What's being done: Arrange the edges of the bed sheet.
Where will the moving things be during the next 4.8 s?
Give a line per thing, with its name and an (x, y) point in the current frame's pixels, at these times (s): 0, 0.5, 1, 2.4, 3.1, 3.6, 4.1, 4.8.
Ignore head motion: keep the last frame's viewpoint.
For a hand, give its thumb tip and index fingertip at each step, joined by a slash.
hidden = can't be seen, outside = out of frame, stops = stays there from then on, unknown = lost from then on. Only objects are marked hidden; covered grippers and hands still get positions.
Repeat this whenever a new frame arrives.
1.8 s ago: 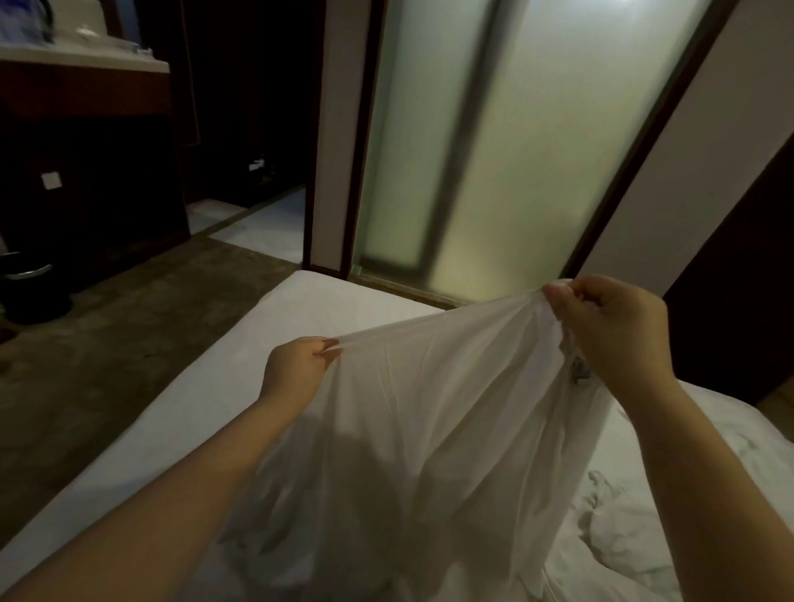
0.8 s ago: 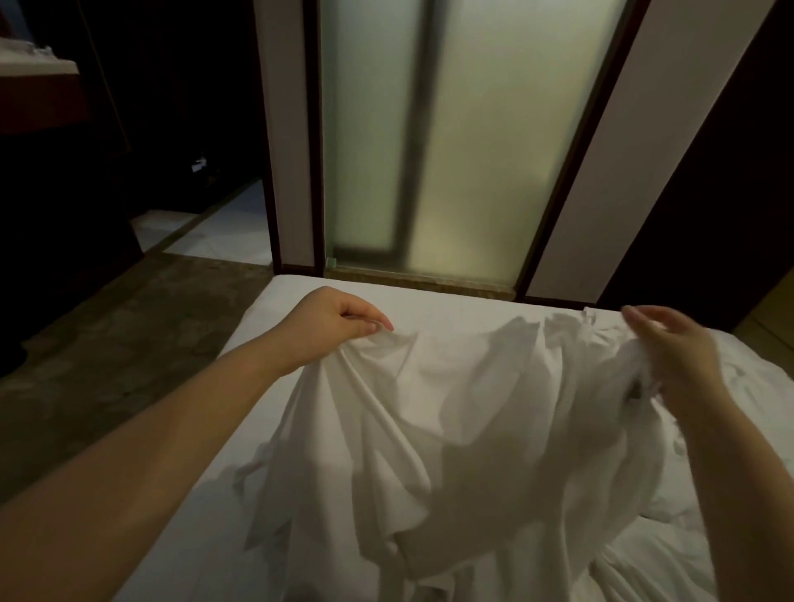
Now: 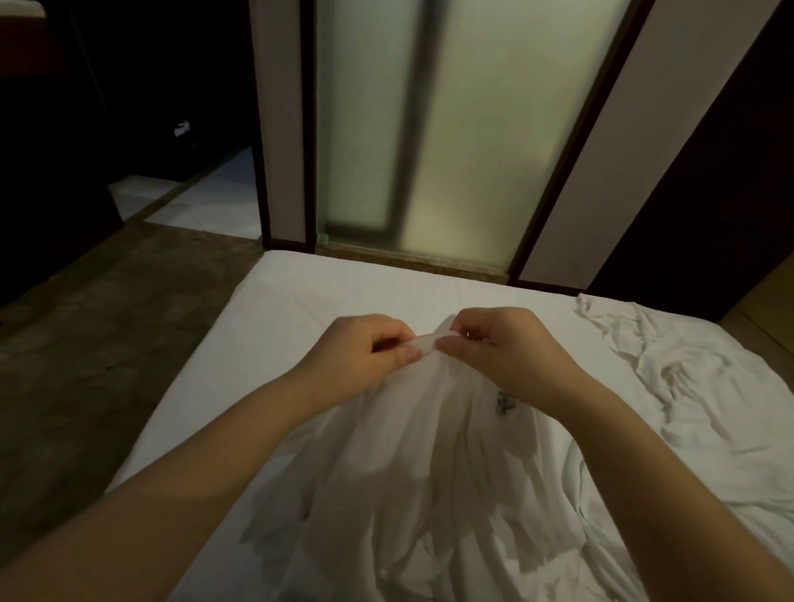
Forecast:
white bed sheet: (422, 484) (433, 478) (492, 457) (411, 569) (270, 597) outside outside outside
left hand: (419, 343)/(423, 356) (379, 367)/(374, 378) (397, 368)/(384, 385) (252, 482)/(243, 493) outside outside outside unknown
right hand: (433, 332)/(444, 348) (446, 304)/(462, 326) (612, 254)/(618, 281) (339, 407)/(391, 416) (356, 357)/(397, 401) (155, 440)/(197, 505) (173, 273)/(229, 342) unknown

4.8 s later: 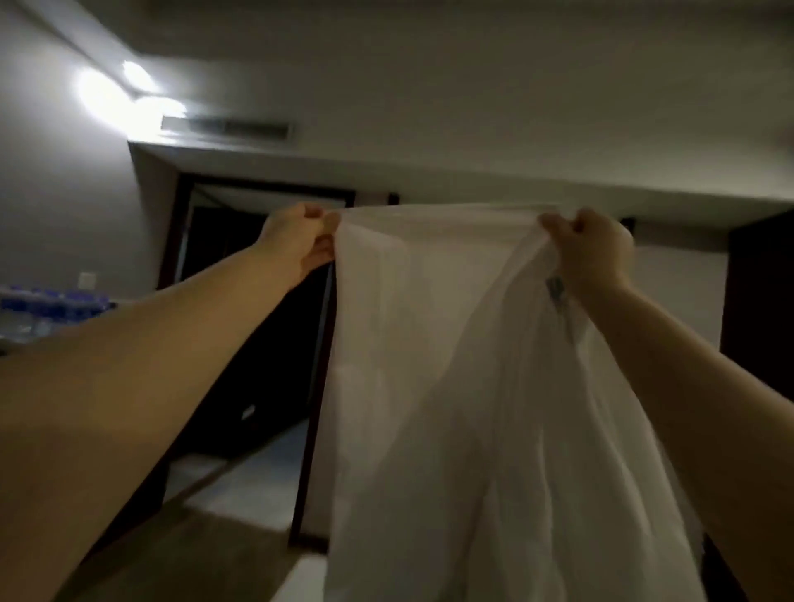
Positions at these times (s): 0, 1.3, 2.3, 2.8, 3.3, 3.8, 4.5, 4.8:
white bed sheet: (490, 416) outside hidden outside outside outside hidden outside
left hand: (342, 218)/(336, 213) outside outside outside (210, 519)/(232, 513) outside outside outside
right hand: (550, 205)/(565, 240) outside outside outside (703, 563)/outside outside outside outside

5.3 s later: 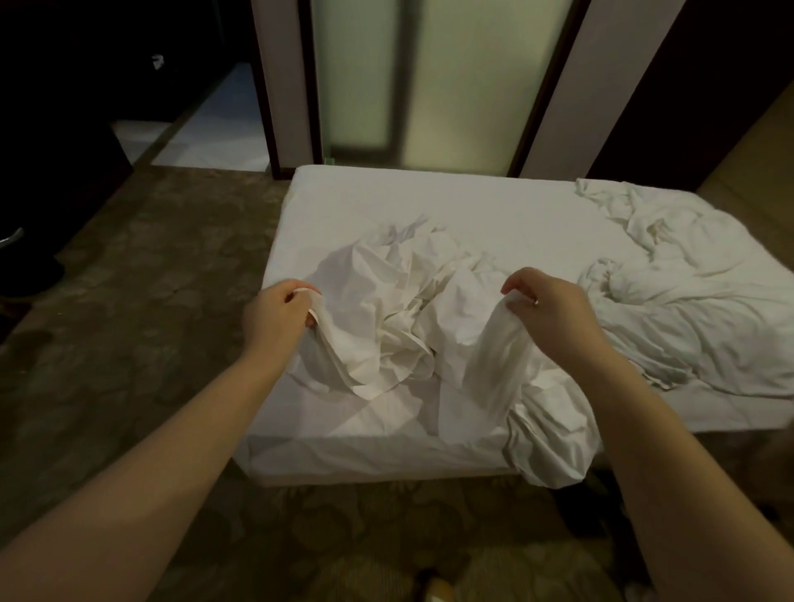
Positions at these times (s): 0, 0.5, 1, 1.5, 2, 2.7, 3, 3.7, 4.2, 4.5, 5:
white bed sheet: (428, 335) (431, 350) (420, 365) (417, 372) (393, 334) (410, 240) (420, 238) (416, 215) (417, 191) (371, 41) (426, 80)
left hand: (304, 293)/(323, 295) (306, 288)/(316, 283) (305, 272)/(332, 273) (315, 240)/(347, 249) (329, 199)/(313, 204) (326, 146)/(337, 160) (327, 130)/(341, 146) (292, 104)/(308, 122) (266, 63)/(293, 78) outside outside
right hand: (515, 293)/(504, 287) (649, 295)/(654, 294) (504, 293)/(490, 283) (383, 243)/(355, 233) (287, 190)/(300, 206) (327, 157)/(349, 174) (322, 158)/(337, 160) (315, 134)/(328, 152) (328, 91)/(341, 117) outside outside

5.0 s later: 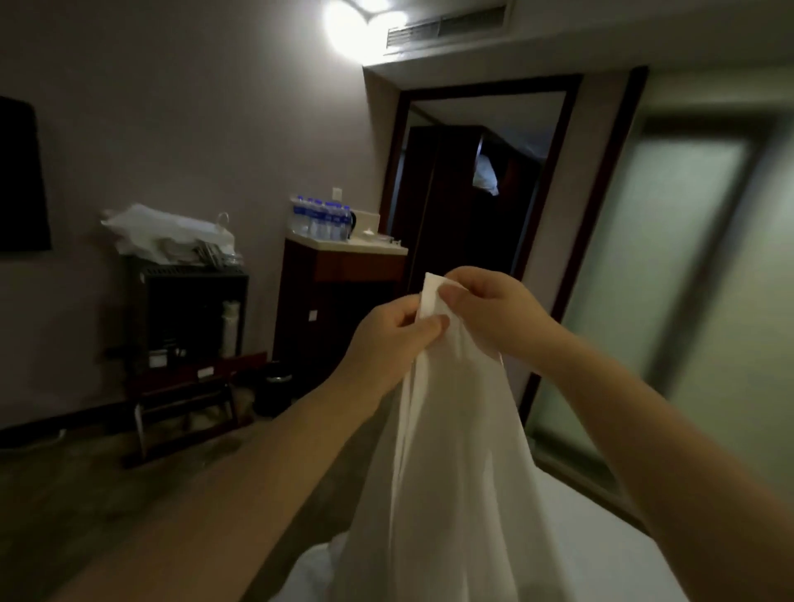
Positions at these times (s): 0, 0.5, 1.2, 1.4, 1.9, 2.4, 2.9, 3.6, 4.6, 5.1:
white bed sheet: (453, 478) (386, 512) outside outside outside outside outside (505, 176) (308, 473) (274, 480)
left hand: (446, 311)/(455, 316) (366, 324)/(381, 344) (26, 416)/(14, 438) outside (55, 401)/(76, 428) (139, 466)/(162, 465) (166, 411)/(147, 430) outside (304, 366)/(296, 375) (273, 369)/(276, 371)
right hand: (437, 280)/(434, 302) (389, 374)/(382, 390) (15, 510)/(41, 515) outside (120, 438)/(128, 464) (202, 456)/(216, 471) (203, 512)/(216, 535) outside (317, 405)/(327, 425) (280, 434)/(272, 440)

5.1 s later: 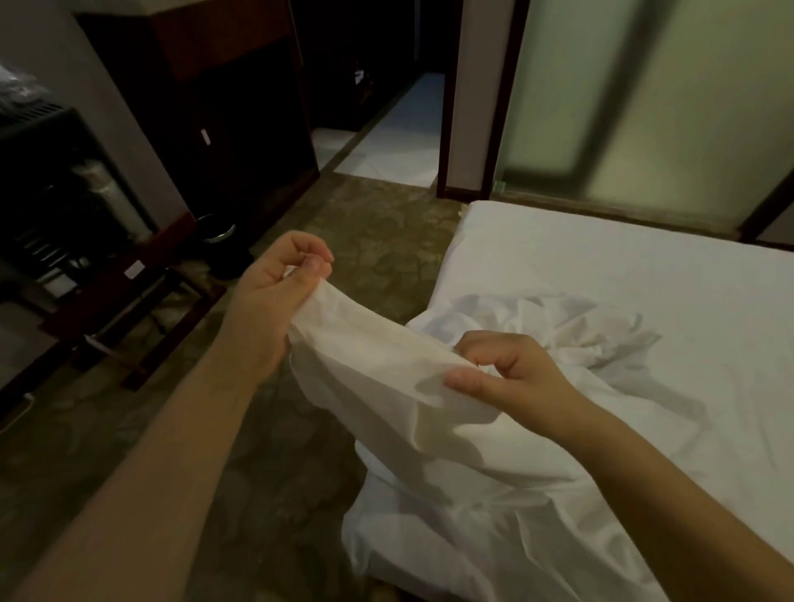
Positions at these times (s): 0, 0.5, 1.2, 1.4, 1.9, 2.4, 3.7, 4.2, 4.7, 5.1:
white bed sheet: (496, 447) (448, 471) (454, 450) (448, 440) (454, 384) (472, 410) (523, 167) hidden hidden hidden
left hand: (323, 262)/(341, 264) (270, 255)/(279, 257) (326, 271)/(334, 277) (361, 313)/(368, 296) (423, 184)/(442, 206) (496, 283)/(486, 281) outside unknown
right hand: (440, 369)/(436, 385) (390, 407)/(387, 419) (426, 331)/(447, 360) (445, 309)/(462, 332) (487, 248)/(510, 282) (495, 275)/(486, 289) outside unknown

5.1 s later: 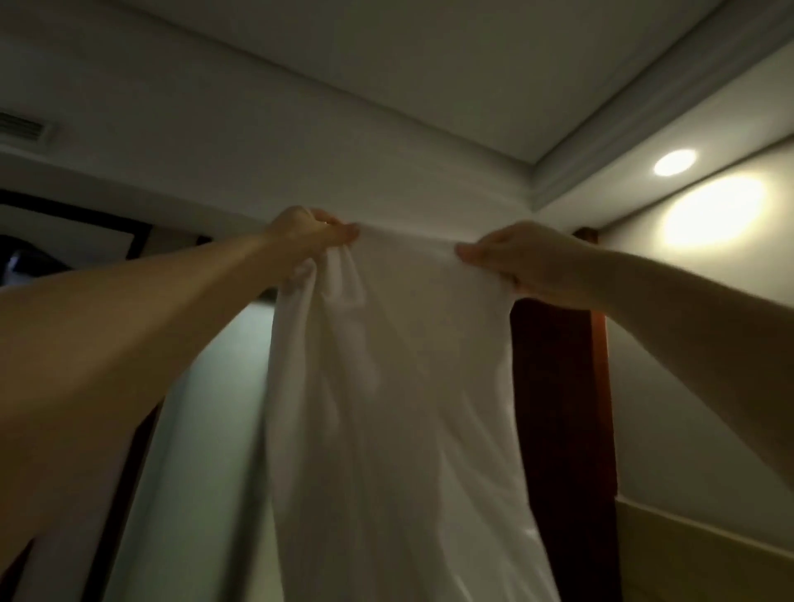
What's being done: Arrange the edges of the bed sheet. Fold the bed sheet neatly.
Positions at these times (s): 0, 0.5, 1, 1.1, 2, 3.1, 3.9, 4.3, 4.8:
white bed sheet: (397, 422) outside hidden hidden hidden hidden outside (320, 565) hidden
left hand: (363, 226)/(351, 235) outside outside outside outside unknown
right hand: (450, 250)/(457, 275) outside outside outside outside unknown

